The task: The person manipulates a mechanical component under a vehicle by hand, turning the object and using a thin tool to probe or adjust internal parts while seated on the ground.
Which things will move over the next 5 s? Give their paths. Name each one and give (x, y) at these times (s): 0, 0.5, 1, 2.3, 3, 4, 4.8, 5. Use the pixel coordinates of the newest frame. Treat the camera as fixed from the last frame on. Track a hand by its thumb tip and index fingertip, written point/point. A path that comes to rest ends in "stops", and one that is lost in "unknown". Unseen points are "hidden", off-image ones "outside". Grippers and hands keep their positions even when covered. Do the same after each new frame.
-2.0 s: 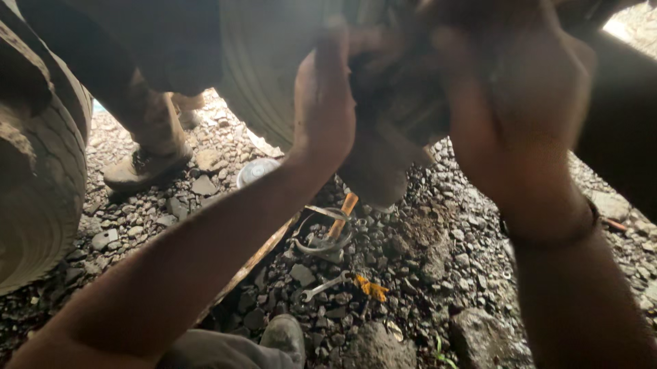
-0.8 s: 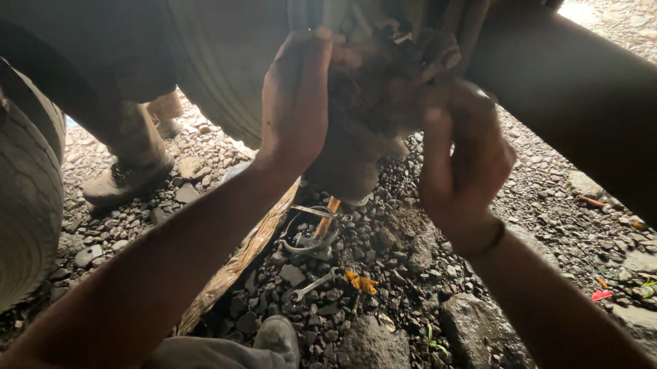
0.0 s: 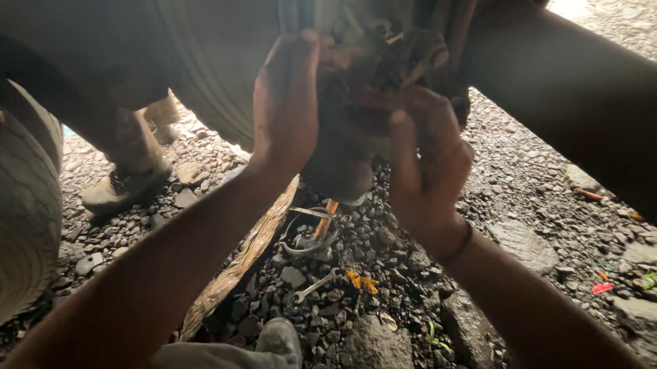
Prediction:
thin flat metal tool: hidden hidden (412, 141) (415, 143) (438, 161) (411, 130) (385, 129) (388, 138)
left hand: (307, 45)/(325, 47) (306, 37)/(326, 51) (311, 46)/(328, 43) (347, 75)/(344, 65) (346, 74)/(346, 51) (343, 71)/(340, 57) stops
right hand: (401, 124)/(394, 109) (386, 115)/(388, 98) (394, 74)/(394, 62) (421, 160)/(406, 149) (447, 129)/(434, 119) (429, 144)/(410, 128) (396, 150)/(394, 146) (398, 165)/(391, 155)

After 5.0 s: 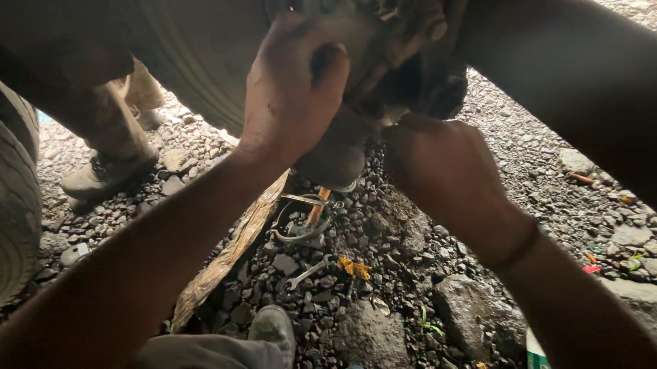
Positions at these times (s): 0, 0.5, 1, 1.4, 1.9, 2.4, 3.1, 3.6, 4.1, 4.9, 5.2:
thin flat metal tool: (386, 125) (387, 130) (411, 142) (409, 137) (428, 152) (451, 137) (430, 144) (418, 147) (412, 144) (403, 142) (401, 137)
left hand: (339, 55)/(335, 38) (341, 52)/(337, 38) (346, 56)/(347, 33) (354, 55)/(359, 34) (363, 56)/(357, 51) (364, 57)/(361, 62) (370, 56)/(364, 44) (369, 57)/(366, 54) (370, 57)/(369, 51) (362, 52)/(362, 44) (359, 56)/(361, 50)
right hand: (396, 153)/(389, 143) (394, 147)/(392, 125) (415, 163)/(413, 154) (416, 157)/(412, 150) (425, 164)/(426, 163) (460, 151)/(451, 145) (445, 159)/(433, 145) (430, 159)/(424, 147) (424, 158)/(422, 157) (399, 155)/(389, 153) (397, 156)/(392, 157)

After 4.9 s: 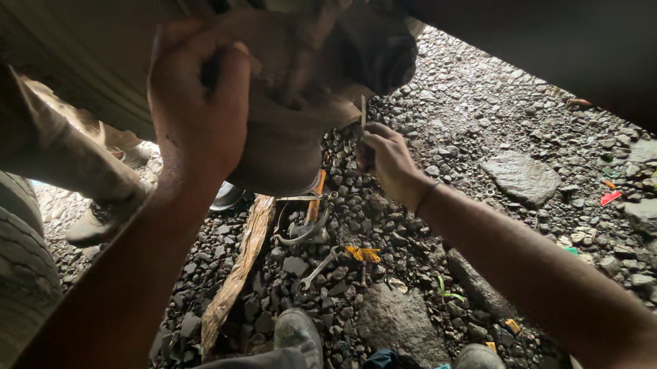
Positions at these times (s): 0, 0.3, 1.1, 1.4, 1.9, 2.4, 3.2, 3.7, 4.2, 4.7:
thin flat metal tool: (363, 115) (364, 110) (370, 100) (385, 97) (392, 94) (400, 91) (384, 95) (378, 92) (400, 67) (381, 95)
left hand: (237, 50)/(238, 41) (235, 55)/(240, 47) (234, 54)/(240, 52) (236, 56)/(238, 46) (239, 54)/(237, 46) (236, 56)/(233, 43) (203, 71)/(195, 55) (194, 65)/(183, 52) (189, 66)/(181, 52) (190, 70)/(184, 51)
right hand: (363, 130)/(354, 131) (365, 131)/(360, 133) (378, 116)/(369, 106) (378, 95)/(372, 98) (382, 90)/(375, 95) (389, 99)/(384, 102) (390, 114)/(383, 97) (393, 104)/(388, 104) (409, 75)/(401, 63) (384, 104)/(381, 76)

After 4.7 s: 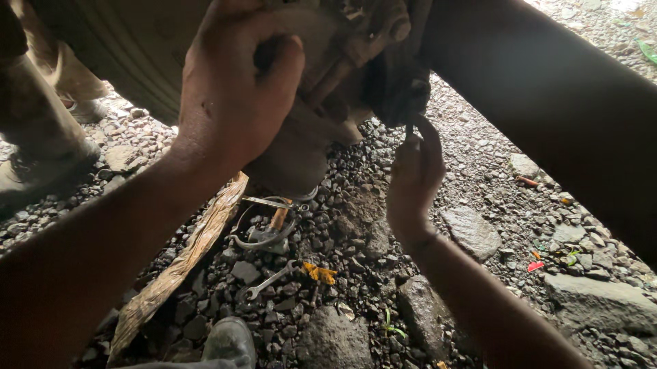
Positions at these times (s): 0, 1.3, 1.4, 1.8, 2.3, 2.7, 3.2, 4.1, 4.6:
thin flat metal tool: (410, 130) (400, 128) (404, 129) (401, 131) (403, 127) (399, 129) (434, 112) (444, 114) (425, 118)
left hand: (294, 44)/(292, 23) (298, 48)/(294, 36) (295, 52)/(298, 29) (293, 50)/(294, 40) (292, 46)/(288, 38) (286, 53)/(294, 30) (297, 52)/(290, 38) (428, 109)/(437, 84) (406, 132)/(443, 83)
right hand: (411, 139)/(415, 114) (404, 128)/(414, 112) (407, 128)/(428, 104) (388, 144)/(409, 120) (387, 142)/(411, 113) (389, 134)/(409, 100) (433, 120)/(435, 105) (450, 122)/(440, 112) (428, 132)/(425, 117)

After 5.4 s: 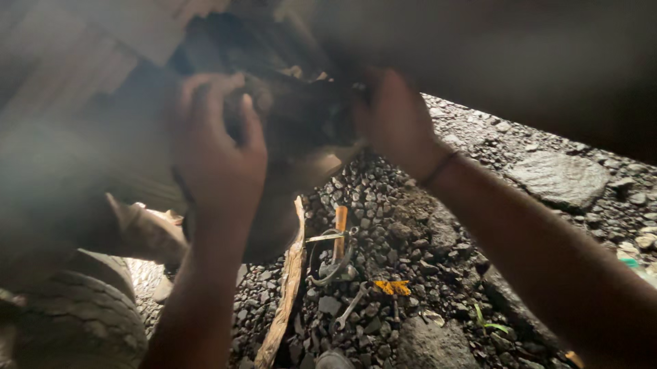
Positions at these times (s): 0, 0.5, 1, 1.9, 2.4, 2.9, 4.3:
thin flat metal tool: (351, 86) (288, 81) hidden hidden hidden hidden (144, 207)
left hand: (248, 101)/(240, 84) (226, 99)/(229, 82) (228, 100)/(235, 83) (212, 97)/(221, 86) (200, 97)/(217, 86) (134, 93)/(173, 79) (120, 132)/(192, 117)
right hand: (352, 93)/(351, 80) (294, 83)/(292, 68) (310, 131)/(309, 105) (286, 140)/(284, 119) (296, 127)/(267, 89) (269, 168)/(255, 151) (126, 208)/(96, 206)

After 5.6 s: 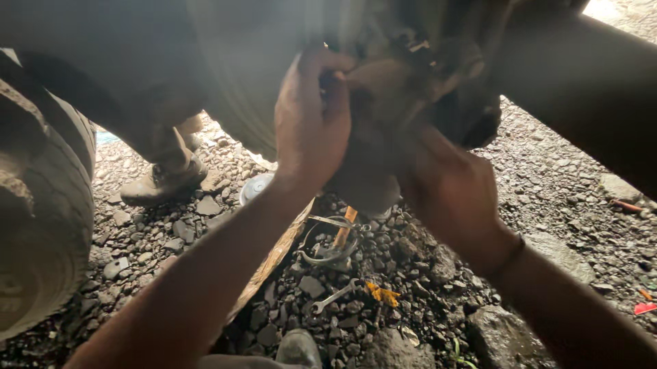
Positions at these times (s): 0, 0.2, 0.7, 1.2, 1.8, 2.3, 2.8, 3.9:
left hand: (338, 75)/(339, 61) (340, 78)/(343, 60) (337, 78)/(342, 64) (330, 77)/(337, 64) (319, 87)/(328, 68) stops
right hand: (405, 176)/(403, 168) (412, 177)/(409, 160) (405, 151)/(402, 130) (409, 151)/(407, 126) (361, 80)/(371, 55) (368, 64)/(368, 30) (379, 74)/(396, 62) (406, 69)/(418, 47)

